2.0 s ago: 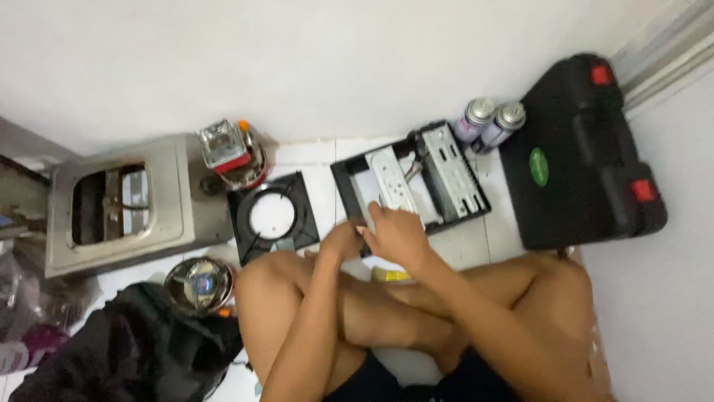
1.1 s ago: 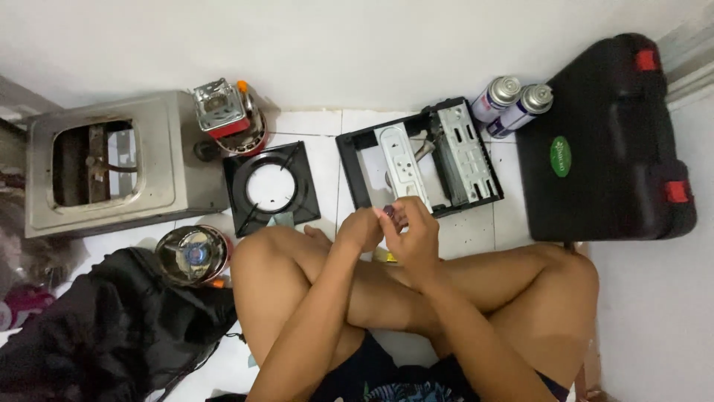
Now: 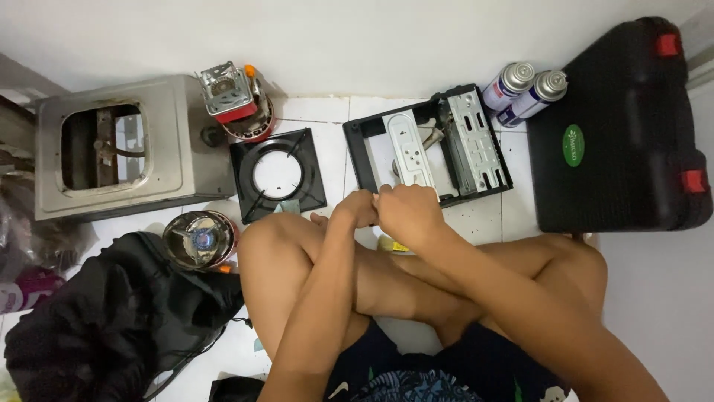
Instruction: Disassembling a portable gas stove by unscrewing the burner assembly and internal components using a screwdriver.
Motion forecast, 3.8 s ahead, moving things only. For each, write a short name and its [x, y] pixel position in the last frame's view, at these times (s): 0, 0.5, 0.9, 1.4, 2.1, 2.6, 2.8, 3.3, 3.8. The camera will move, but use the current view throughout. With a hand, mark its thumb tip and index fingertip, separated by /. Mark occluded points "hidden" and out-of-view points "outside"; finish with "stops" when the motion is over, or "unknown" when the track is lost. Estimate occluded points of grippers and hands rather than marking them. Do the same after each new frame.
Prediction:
red-handled screwdriver: [386, 206] [387, 198] [388, 192] [386, 203] [399, 207] [394, 202] [392, 199] [391, 198] hidden
left hand: [374, 220]/[374, 213] [387, 212]/[384, 211] [390, 204]/[390, 202] [371, 198]/[372, 200] [384, 218]/[391, 210] [382, 215]/[386, 211] [378, 210]/[385, 206] [376, 208]/[380, 205] [383, 215]/[388, 208]
right hand: [385, 203]/[396, 206] [380, 213]/[379, 196] [379, 202]/[396, 193] [389, 202]/[389, 200] [387, 202]/[400, 197] [383, 205]/[387, 201] [384, 198]/[403, 195] [380, 201]/[393, 188] [390, 201]/[401, 198]

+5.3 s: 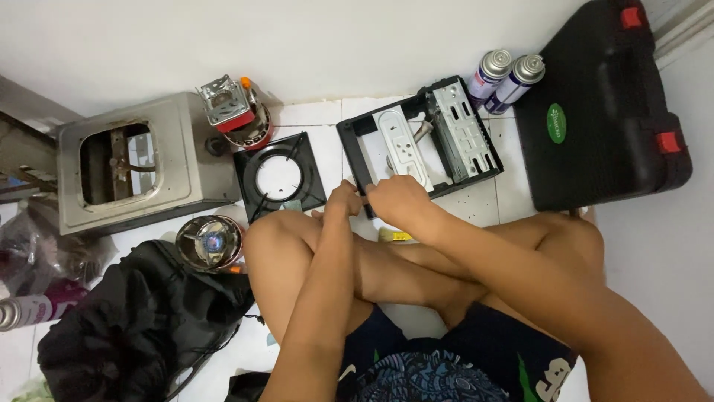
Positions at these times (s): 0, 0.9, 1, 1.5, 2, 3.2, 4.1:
left hand: [364, 199]/[352, 193] [359, 204]/[354, 195] [360, 204]/[355, 195] [366, 199]/[352, 194] [370, 190]/[355, 196] [363, 194]/[356, 199] [390, 205]/[383, 200]
right hand: [382, 194]/[384, 197] [368, 209]/[377, 196] [369, 193]/[383, 195] [387, 200]/[377, 189] [406, 205]/[399, 193] [385, 196]/[385, 203] [369, 184]/[380, 173]

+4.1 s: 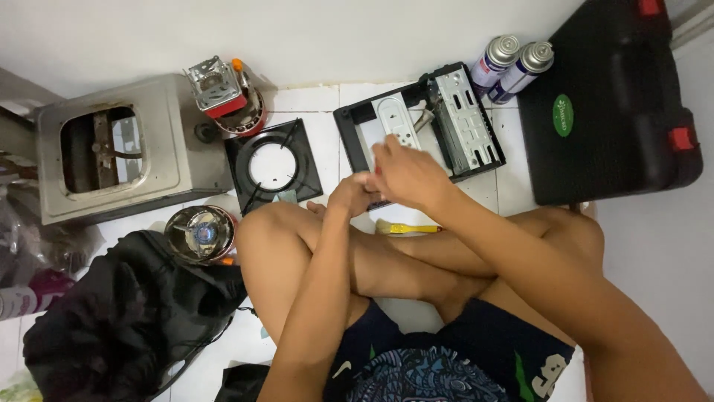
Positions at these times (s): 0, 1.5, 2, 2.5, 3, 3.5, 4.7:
left hand: [392, 194]/[384, 188] [379, 204]/[381, 198] [379, 201]/[373, 195] [361, 184]/[366, 180] [375, 202]/[376, 199] [383, 205]/[382, 199] [370, 180]/[358, 192]
right hand: [371, 174]/[382, 162] [391, 183]/[383, 180] [374, 178]/[389, 168] [391, 189]/[387, 180] [373, 194]/[372, 188] [384, 178]/[394, 173] [387, 187]/[391, 192]

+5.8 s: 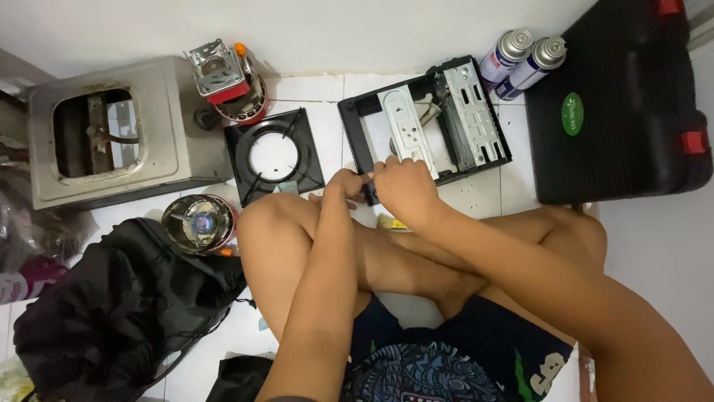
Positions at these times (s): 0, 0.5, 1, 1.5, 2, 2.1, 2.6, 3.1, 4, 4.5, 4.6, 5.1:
left hand: [374, 176]/[357, 182] [364, 178]/[356, 184] [373, 171]/[356, 180] [371, 173]/[356, 182] [367, 168]/[352, 163] [369, 182]/[368, 172] [369, 186]/[366, 177] [371, 189]/[367, 186] [367, 189]/[365, 189] [369, 187]/[368, 188] [371, 188]/[368, 188] [373, 196]/[368, 188]
right hand: [388, 174]/[389, 177] [396, 191]/[384, 187] [389, 170]/[403, 175] [397, 181]/[386, 165] [382, 188]/[374, 185] [371, 188]/[369, 169] [392, 184]/[382, 177] [378, 186]/[378, 182] [383, 195]/[374, 184] [379, 179]/[382, 172] [386, 188]/[380, 172] [393, 175]/[391, 175]

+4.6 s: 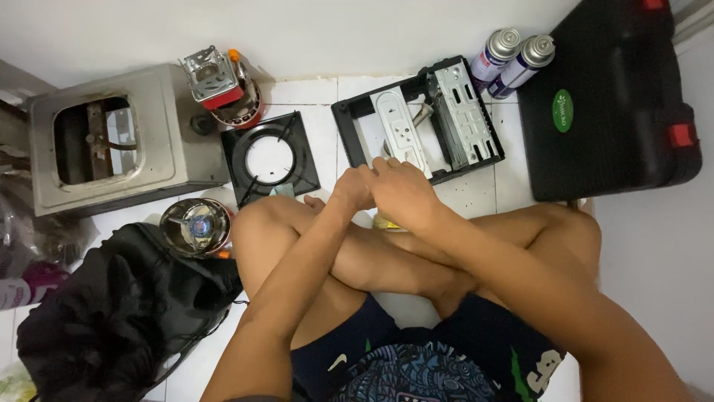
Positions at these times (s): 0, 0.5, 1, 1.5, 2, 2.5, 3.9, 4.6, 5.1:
black portable stove chassis: [418, 126] [418, 126] [418, 126] [418, 126] [418, 126] [418, 126] [414, 135] [410, 131] [400, 83]
red-handled screwdriver: hidden [381, 185] [453, 159] [496, 219] [492, 212] [514, 234] [503, 207] [480, 108] [369, 34]
left hand: [367, 195]/[365, 195] [370, 202]/[365, 194] [372, 183]/[365, 187] [285, 151]/[275, 152] [280, 150]/[275, 153] [308, 132]/[308, 141] [347, 144]/[326, 121] [356, 140]/[334, 120] [343, 105]/[330, 87]
right hand: [381, 196]/[375, 180] [386, 185]/[384, 185] [450, 164]/[452, 154] [531, 204]/[527, 196] [526, 202]/[521, 196] [532, 177]/[528, 190] [481, 173]/[485, 173] [481, 86]/[462, 106] [368, 22]/[369, 24]

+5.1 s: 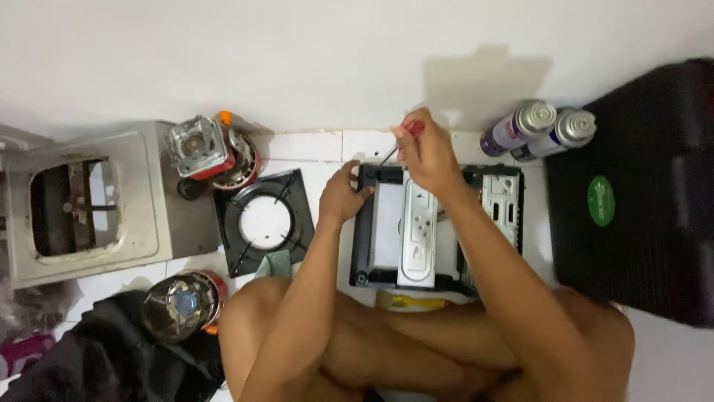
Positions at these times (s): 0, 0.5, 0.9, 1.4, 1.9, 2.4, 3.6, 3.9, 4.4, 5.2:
black portable stove chassis: [436, 229] [444, 226] [454, 221] [451, 219] [450, 222] [446, 231] [443, 235] [441, 235] [440, 241] [436, 245]
red-handled screwdriver: [403, 141] [391, 143] [390, 136] [388, 134] [384, 138] [370, 154] hidden hidden hidden hidden
left hand: [368, 187]/[355, 163] [370, 190]/[367, 172] [369, 189]/[364, 174] [371, 190]/[368, 172] [371, 189]/[368, 171] [367, 176]/[373, 181] [363, 178]/[367, 188] [367, 174]/[369, 185] [370, 175]/[373, 187] [372, 175]/[378, 172]
right hand: [402, 129]/[403, 130] [380, 136]/[388, 137] [379, 131]/[387, 133] [378, 128]/[386, 132] [372, 135]/[381, 136] [363, 155]/[371, 155] [370, 149]/[377, 165] [374, 149]/[377, 158] [374, 158]/[355, 142] [365, 135]/[391, 140]

